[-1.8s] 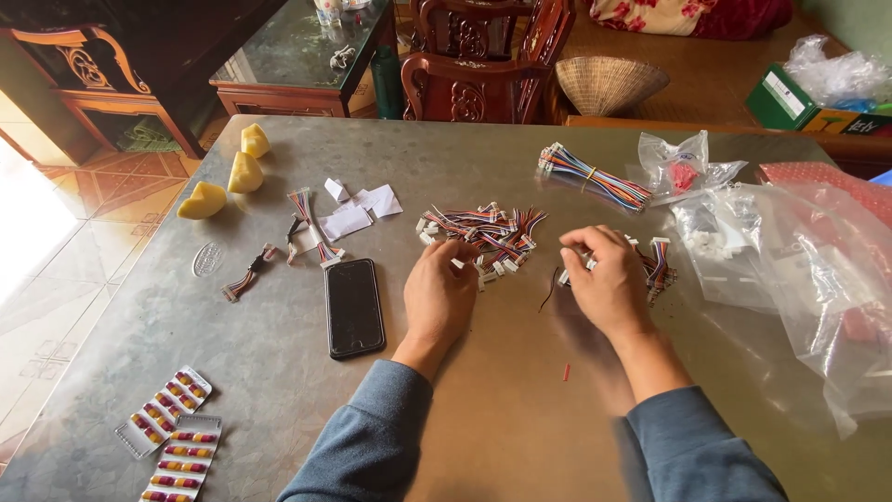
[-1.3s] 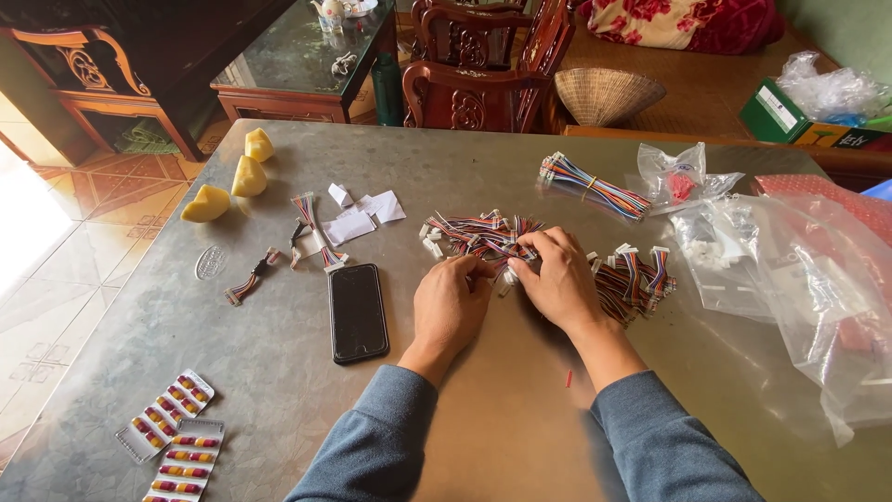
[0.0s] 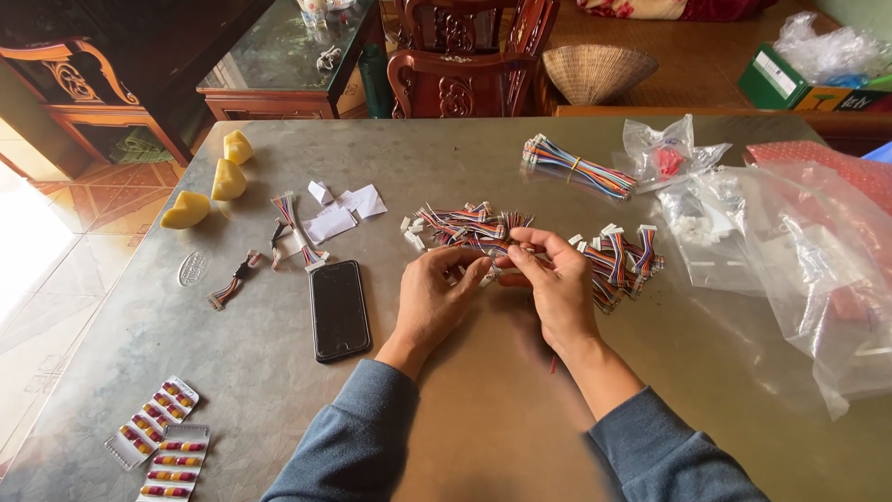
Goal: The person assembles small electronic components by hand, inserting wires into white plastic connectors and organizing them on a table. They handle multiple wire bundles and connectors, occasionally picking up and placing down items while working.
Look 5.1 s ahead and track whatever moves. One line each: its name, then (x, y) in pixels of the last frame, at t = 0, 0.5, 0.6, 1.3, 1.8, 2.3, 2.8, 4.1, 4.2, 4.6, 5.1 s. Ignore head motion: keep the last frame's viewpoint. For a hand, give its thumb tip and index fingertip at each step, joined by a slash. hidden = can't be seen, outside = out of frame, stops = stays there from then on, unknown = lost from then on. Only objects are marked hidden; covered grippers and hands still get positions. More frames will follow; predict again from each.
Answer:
short multicolored wire harness: (499, 254) (485, 251) (493, 246) (507, 256) (520, 255) (512, 246) (512, 249) (511, 253) (510, 252) (507, 252) (514, 249)
small white plastic connector: hidden hidden hidden hidden (455, 285) (471, 271) (487, 257) stops
left hand: (487, 261)/(488, 262) (481, 255)/(480, 253) (487, 255)/(486, 260) (489, 263)/(490, 268) (473, 286)/(476, 280) (473, 255)/(479, 245) (482, 255)/(484, 245) (477, 256)/(483, 244) (476, 256)/(483, 244) (481, 252)/(484, 247) (482, 260)/(488, 239)
right hand: (510, 246)/(513, 233) (485, 259)/(489, 253) (488, 252)/(492, 252) (499, 246)/(503, 244) (514, 238)/(510, 239) (497, 252)/(503, 253) (491, 259)/(498, 256) (485, 272)/(493, 265) (489, 268)/(495, 262) (484, 261)/(488, 261) (498, 264)/(504, 258)

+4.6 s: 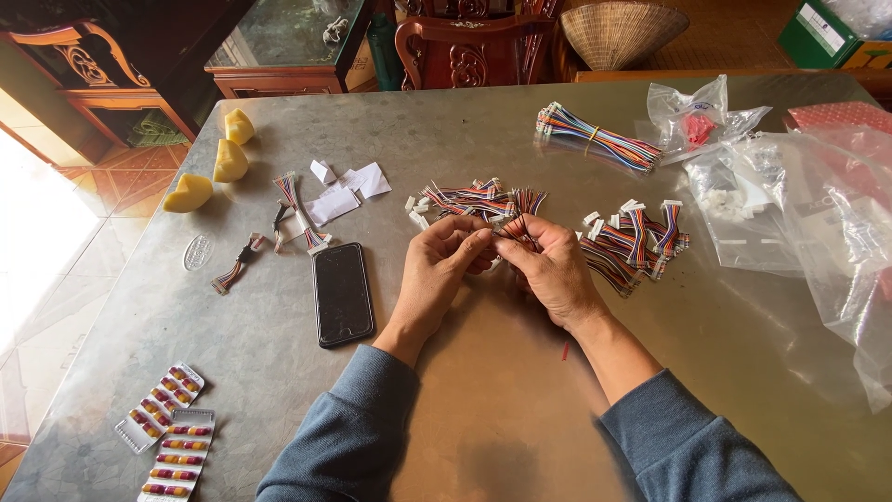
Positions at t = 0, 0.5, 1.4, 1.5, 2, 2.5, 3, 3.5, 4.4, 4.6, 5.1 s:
right hand: (490, 242)/(495, 241) (504, 244)/(510, 238) (501, 249)/(508, 244) (500, 249)/(507, 244) (496, 245)/(502, 239) (504, 249)/(510, 243) (498, 247)/(506, 239) (500, 250)/(500, 246) (506, 248)/(513, 242) (505, 248)/(513, 243) (498, 251)/(505, 244)

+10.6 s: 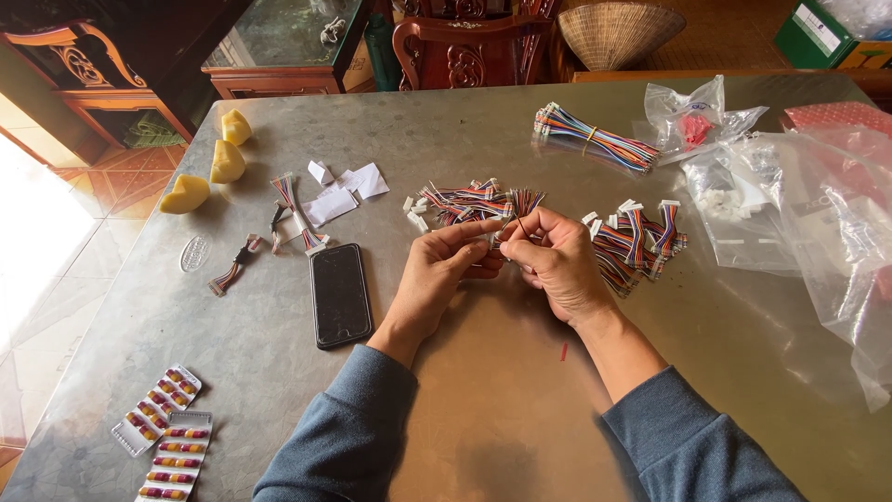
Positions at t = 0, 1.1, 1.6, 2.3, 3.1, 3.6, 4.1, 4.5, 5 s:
short multicolored wire harness: (513, 234) (509, 242) (508, 241) (507, 240) (517, 231) (569, 238) hidden hidden hidden
short multicolored wire harness: hidden hidden hidden hidden hidden (529, 218) (533, 209) (501, 251) (500, 227)
left hand: (485, 245)/(496, 222) (485, 246)/(495, 225) (485, 245)/(495, 227) (485, 246)/(497, 227) (489, 241)/(486, 211) (474, 255)/(469, 254) (486, 273)/(482, 265) (499, 249)/(504, 247) (497, 247)/(502, 248)
right hand: (502, 250)/(511, 245) (506, 242)/(511, 245) (503, 245)/(509, 250) (501, 244)/(508, 247) (518, 236)/(522, 232) (550, 227)/(553, 222) (536, 231)/(543, 218) (507, 254)/(503, 244) (486, 240)/(491, 242)

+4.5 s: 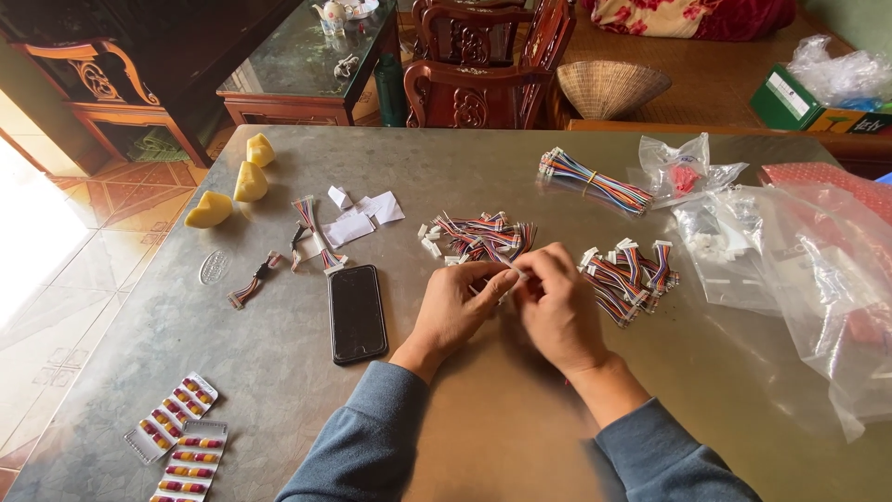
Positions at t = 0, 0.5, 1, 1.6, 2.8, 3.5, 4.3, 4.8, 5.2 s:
short multicolored wire harness: (516, 278) (515, 255) (541, 259) (534, 254) (522, 264) stops
small white plastic connector: hidden hidden (504, 292) hidden (492, 262) (496, 265) (502, 263) stops
left hand: (514, 276)/(517, 275) (511, 274)/(515, 275) (504, 308)/(507, 288) (487, 274)/(490, 265) (493, 264)/(498, 253) (491, 265)/(499, 254) (499, 271)/(504, 248) (505, 266)/(508, 256) (505, 267)/(506, 259)
right hand: (520, 281)/(518, 272) (503, 267)/(506, 269) (527, 248)/(527, 249) (520, 266)/(524, 259) (511, 279)/(512, 269) (510, 269)/(512, 270) (515, 274)/(522, 270) (512, 277)/(515, 271) (512, 269)/(517, 265)

